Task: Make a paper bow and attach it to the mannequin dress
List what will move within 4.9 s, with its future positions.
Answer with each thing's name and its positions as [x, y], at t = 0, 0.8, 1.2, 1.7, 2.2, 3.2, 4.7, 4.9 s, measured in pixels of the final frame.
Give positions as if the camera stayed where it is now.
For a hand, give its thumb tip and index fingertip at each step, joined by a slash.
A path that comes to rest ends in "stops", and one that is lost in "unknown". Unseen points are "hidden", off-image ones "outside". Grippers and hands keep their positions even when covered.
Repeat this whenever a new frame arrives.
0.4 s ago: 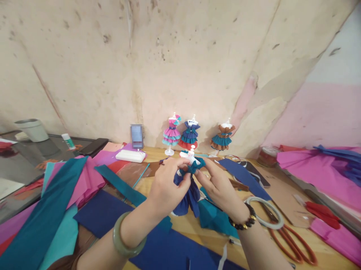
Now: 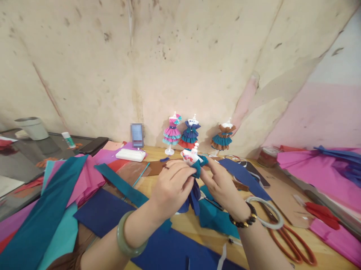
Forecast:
mannequin in teal and navy paper dress: [194, 181] [186, 181] [185, 181] [187, 183] [184, 185] [185, 186] [187, 187] [187, 188]
left hand: [189, 175]/[198, 172] [185, 166]/[178, 155] [185, 166]/[175, 163] [187, 171]/[183, 168] [186, 167]/[179, 169] [184, 168]/[182, 164] [196, 178]/[189, 161] [197, 178]/[192, 158]
right hand: [195, 167]/[190, 157] [195, 167]/[189, 158] [195, 168]/[189, 159] [199, 170]/[193, 164] [198, 170]/[193, 168] [199, 170]/[194, 167] stops

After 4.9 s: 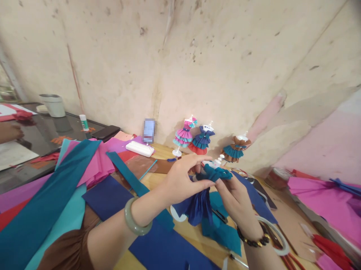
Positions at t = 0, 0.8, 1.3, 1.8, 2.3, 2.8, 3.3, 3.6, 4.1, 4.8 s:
left hand: [215, 184]/[213, 162] [203, 176]/[202, 178] [200, 170]/[199, 168] [199, 171]/[200, 165] [199, 170]/[202, 164] [204, 176]/[204, 165] [204, 177]/[205, 164] [204, 176]/[204, 164] [200, 174]/[205, 161] [202, 173]/[207, 165]
right hand: [213, 178]/[208, 169] [214, 178]/[209, 168] [212, 179]/[210, 171] [209, 177]/[209, 170] [208, 178]/[208, 167] [212, 178]/[214, 165] [213, 180]/[218, 166] stops

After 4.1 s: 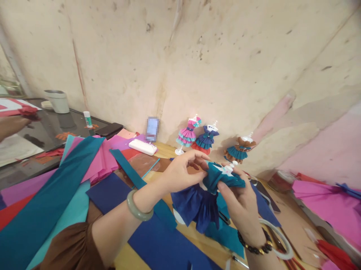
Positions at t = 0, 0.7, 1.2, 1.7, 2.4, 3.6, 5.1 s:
mannequin in teal and navy paper dress: [206, 194] [208, 193] [209, 193] [209, 194] [209, 194] [209, 187] [204, 181]
left hand: [206, 174]/[210, 161] [207, 173]/[213, 165] [207, 172]/[208, 172] [209, 175]/[212, 175] [208, 170]/[211, 170] [208, 173]/[207, 175] [204, 171]/[202, 163]
right hand: [219, 182]/[224, 168] [220, 181]/[226, 167] [220, 181]/[226, 166] [220, 181]/[227, 165] [219, 181]/[225, 167] [213, 179]/[225, 159] [209, 178]/[209, 168]

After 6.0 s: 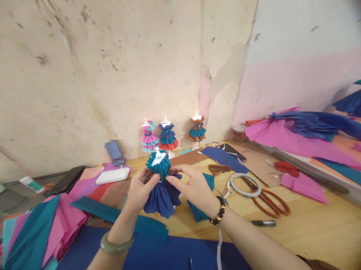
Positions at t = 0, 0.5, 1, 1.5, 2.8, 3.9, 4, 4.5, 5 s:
mannequin in teal and navy paper dress: [162, 182] [164, 186] [163, 184] [165, 183] [169, 183] [166, 184] [165, 183] [155, 177] [157, 183]
left hand: [160, 174]/[159, 166] [161, 178]/[165, 173] [163, 178]/[165, 173] [164, 177]/[169, 173] [170, 179]/[169, 165] [164, 176]/[168, 169] [164, 175]/[168, 170] [151, 165]/[154, 163] [148, 163]/[151, 166]
right hand: [168, 178]/[169, 173] [165, 180]/[160, 175] [166, 181]/[158, 173] [170, 177]/[166, 181] [171, 179]/[163, 182] [169, 177]/[166, 178] [168, 176]/[168, 181] [172, 165]/[167, 162] [174, 165]/[169, 163]

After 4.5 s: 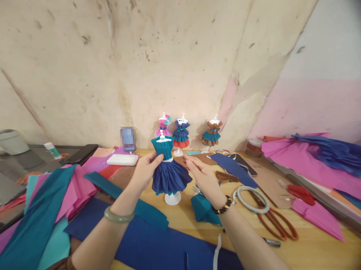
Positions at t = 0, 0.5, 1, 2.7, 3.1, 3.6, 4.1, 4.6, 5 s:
mannequin in teal and navy paper dress: [168, 167] [168, 173] [184, 193] [166, 165] [177, 173] [177, 172] [176, 172] [175, 174] [174, 175]
left hand: [166, 155]/[167, 154] [164, 153]/[165, 156] [184, 168]/[183, 171] [165, 154]/[164, 152] [177, 163]/[179, 163] [175, 161]/[179, 163] [173, 161]/[179, 163] [174, 165]/[175, 173] [173, 167]/[175, 166]
right hand: [186, 160]/[181, 156] [189, 160]/[183, 157] [184, 166]/[183, 175] [191, 173]/[182, 168] [182, 164]/[187, 175] [182, 164]/[187, 177] [184, 163]/[184, 174] [181, 166]/[183, 178] [182, 168]/[178, 167]

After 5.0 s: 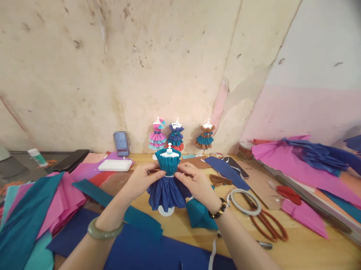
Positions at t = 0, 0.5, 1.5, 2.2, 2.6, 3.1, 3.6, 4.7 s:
mannequin in teal and navy paper dress: [168, 181] [168, 182] [168, 183] [167, 186] [167, 187] [167, 187] [169, 188] [168, 184]
left hand: [166, 173]/[169, 172] [168, 174]/[172, 173] [163, 163]/[169, 157] [162, 160]/[168, 157] [168, 165]/[170, 160] [163, 161]/[168, 160] [172, 173]/[172, 166] [167, 186]/[173, 169]
right hand: [175, 174]/[172, 173] [175, 174]/[175, 180] [172, 177]/[174, 179] [174, 175]/[172, 167] [176, 173]/[172, 168] [174, 173]/[171, 163] [176, 170]/[172, 165] [171, 177]/[169, 172]

